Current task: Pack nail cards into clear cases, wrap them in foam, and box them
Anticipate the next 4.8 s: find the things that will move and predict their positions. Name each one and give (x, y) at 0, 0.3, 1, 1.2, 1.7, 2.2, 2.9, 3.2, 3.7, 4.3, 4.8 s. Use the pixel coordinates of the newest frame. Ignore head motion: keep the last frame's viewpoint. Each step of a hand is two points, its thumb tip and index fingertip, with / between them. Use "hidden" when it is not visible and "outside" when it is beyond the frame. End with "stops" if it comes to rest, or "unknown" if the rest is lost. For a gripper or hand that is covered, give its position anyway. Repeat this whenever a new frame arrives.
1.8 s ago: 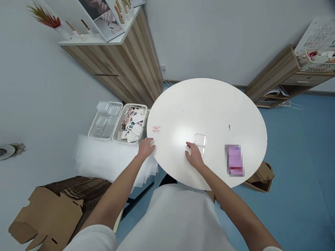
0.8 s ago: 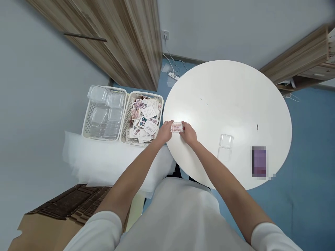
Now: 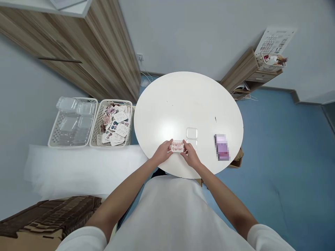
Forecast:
pink nail card: (177, 146) (192, 150) (192, 144) (192, 145) (192, 144) (196, 149) (194, 157) (192, 161) (193, 162) (192, 160) (191, 163)
clear plastic case: (192, 137) (192, 137) (192, 137) (192, 137) (192, 139) (196, 145) (194, 150) (193, 157) (193, 161) (192, 160) (191, 163)
left hand: (172, 152)/(174, 140) (186, 155)/(188, 143) (187, 150)/(188, 139) (187, 151)/(188, 139) (187, 149)/(187, 143) (191, 151)/(189, 146) (188, 157)/(187, 152) (186, 160)/(186, 155) (181, 158)/(186, 157) (188, 166)/(185, 159) (188, 169)/(185, 162)
right hand: (182, 153)/(183, 140) (195, 156)/(195, 144) (196, 150)/(195, 140) (196, 151)/(196, 140) (198, 149)/(195, 141) (205, 153)/(200, 145) (203, 150)/(200, 145) (206, 155)/(201, 151) (205, 162)/(201, 157) (199, 168)/(199, 161) (198, 169)/(199, 163)

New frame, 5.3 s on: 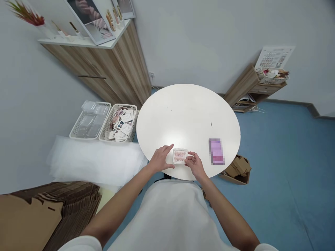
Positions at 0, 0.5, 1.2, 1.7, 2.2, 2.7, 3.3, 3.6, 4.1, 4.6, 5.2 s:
pink nail card: (180, 156) (168, 156) (146, 133) stops
clear plastic case: (180, 156) (168, 155) (146, 133) stops
white foam sheet: (97, 161) (97, 161) (97, 161) (97, 161) (97, 161) (97, 161) (97, 161) (97, 161) (78, 163) (114, 140) (171, 143)
left hand: (176, 169)/(174, 146) (167, 163)/(164, 147) (143, 139)/(142, 130) (143, 139)/(142, 130) (144, 140)/(140, 130) (138, 163)/(135, 154) (124, 169)/(114, 164) (121, 169)/(111, 164) (106, 172)/(96, 163) (108, 166)/(100, 164) (156, 148)/(150, 140)
right hand: (186, 160)/(188, 154) (175, 162)/(171, 150) (151, 138)/(149, 131) (151, 138)/(150, 130) (150, 140)/(151, 129) (145, 155)/(140, 152) (121, 158)/(129, 149) (112, 156)/(119, 152) (85, 162)/(88, 156) (117, 144)/(121, 137) (186, 150)/(189, 145)

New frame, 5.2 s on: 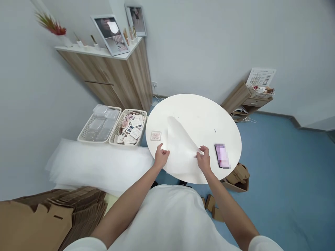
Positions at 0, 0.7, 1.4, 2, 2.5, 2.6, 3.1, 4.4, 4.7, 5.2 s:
pink nail card: (156, 136) (156, 136) (156, 136) (156, 136) (161, 137) (167, 137) (194, 155) (194, 157) (194, 157) hidden
clear plastic case: (156, 136) (156, 136) (156, 136) (156, 136) (161, 137) (167, 137) (194, 155) stops
white foam sheet: (182, 146) (194, 147) stops
left hand: (168, 151)/(162, 144) (181, 153)/(175, 147) (189, 162)/(185, 151) (154, 140)/(149, 135) (156, 139)/(156, 136) (161, 140)/(161, 137) (189, 157)/(190, 152) (184, 163)/(186, 165) (185, 161)/(186, 162) (184, 158)/(184, 152)
right hand: (198, 153)/(200, 148) (209, 158)/(210, 151) (204, 157)/(201, 149) (172, 145)/(171, 139) (167, 144)/(166, 136) (174, 146)/(172, 137) (202, 163)/(198, 155) (197, 170)/(198, 166) (204, 166)/(203, 168) (202, 160)/(202, 163)

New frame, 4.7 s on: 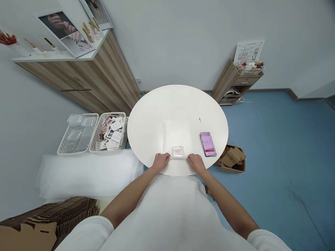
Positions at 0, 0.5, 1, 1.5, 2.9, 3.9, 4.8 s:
clear plastic case: (178, 151) (178, 151) (176, 151) (178, 159) (176, 150) hidden hidden
white foam sheet: (177, 139) (177, 139) (177, 139) (177, 144) (176, 143) (176, 148) (178, 148)
left hand: (168, 157)/(170, 158) (167, 154)/(167, 148) (174, 161)/(176, 155) (174, 166)/(176, 160) (174, 158)/(175, 148) (167, 149)/(166, 147) (178, 161)/(181, 151)
right hand: (188, 158)/(188, 160) (187, 152)/(188, 155) (181, 159)/(180, 153) (182, 165)/(180, 160) (181, 157)/(179, 150) (187, 149)/(187, 146) (188, 152)/(198, 150)

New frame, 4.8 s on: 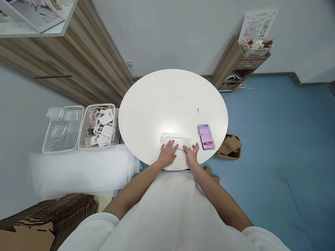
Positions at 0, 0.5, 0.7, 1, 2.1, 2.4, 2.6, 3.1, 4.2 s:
white foam sheet: (175, 142) (170, 141) (170, 140) (171, 141) (175, 138) (176, 138) (174, 137) (171, 139) (166, 148)
left hand: (175, 155)/(179, 145) (175, 155)/(176, 143) (177, 156)/(178, 145) (176, 157)/(179, 148) (174, 146)/(176, 145) (177, 151)/(179, 143) (177, 153)/(180, 144) (174, 149)/(174, 141) (166, 150)/(167, 146)
right hand: (185, 146)/(196, 143) (177, 141)/(177, 140) (178, 141)/(176, 139) (180, 146)/(178, 139) (176, 147)/(176, 140) (175, 142)/(175, 140) (174, 138)/(176, 140) (178, 141)/(176, 139) (171, 147)/(170, 144)

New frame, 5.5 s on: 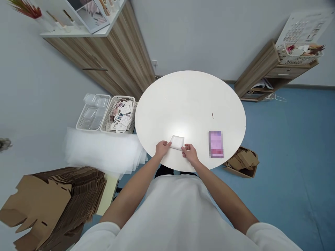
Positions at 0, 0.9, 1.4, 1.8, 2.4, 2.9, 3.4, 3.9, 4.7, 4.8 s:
white foam sheet: (177, 142) (149, 121) (143, 116) stops
flat brown cardboard box blank: (36, 209) (36, 209) (36, 209) (36, 209) (36, 209) (36, 209) (37, 210) (41, 205) (15, 217) (11, 216)
left hand: (170, 142)/(168, 144) (145, 125)/(144, 123) (138, 121)/(139, 118) (138, 122)/(137, 117) (145, 149)/(147, 148) (85, 207)/(87, 205) (52, 223)/(42, 222) (50, 222)/(52, 217) (35, 236)/(38, 228) (37, 237)/(29, 233)
right hand: (183, 147)/(184, 145) (153, 125)/(155, 123) (147, 120)/(149, 118) (149, 121)/(152, 118) (161, 146)/(163, 141) (127, 166)/(127, 162) (62, 192)/(53, 185) (63, 188)/(68, 185) outside/(3, 206) outside

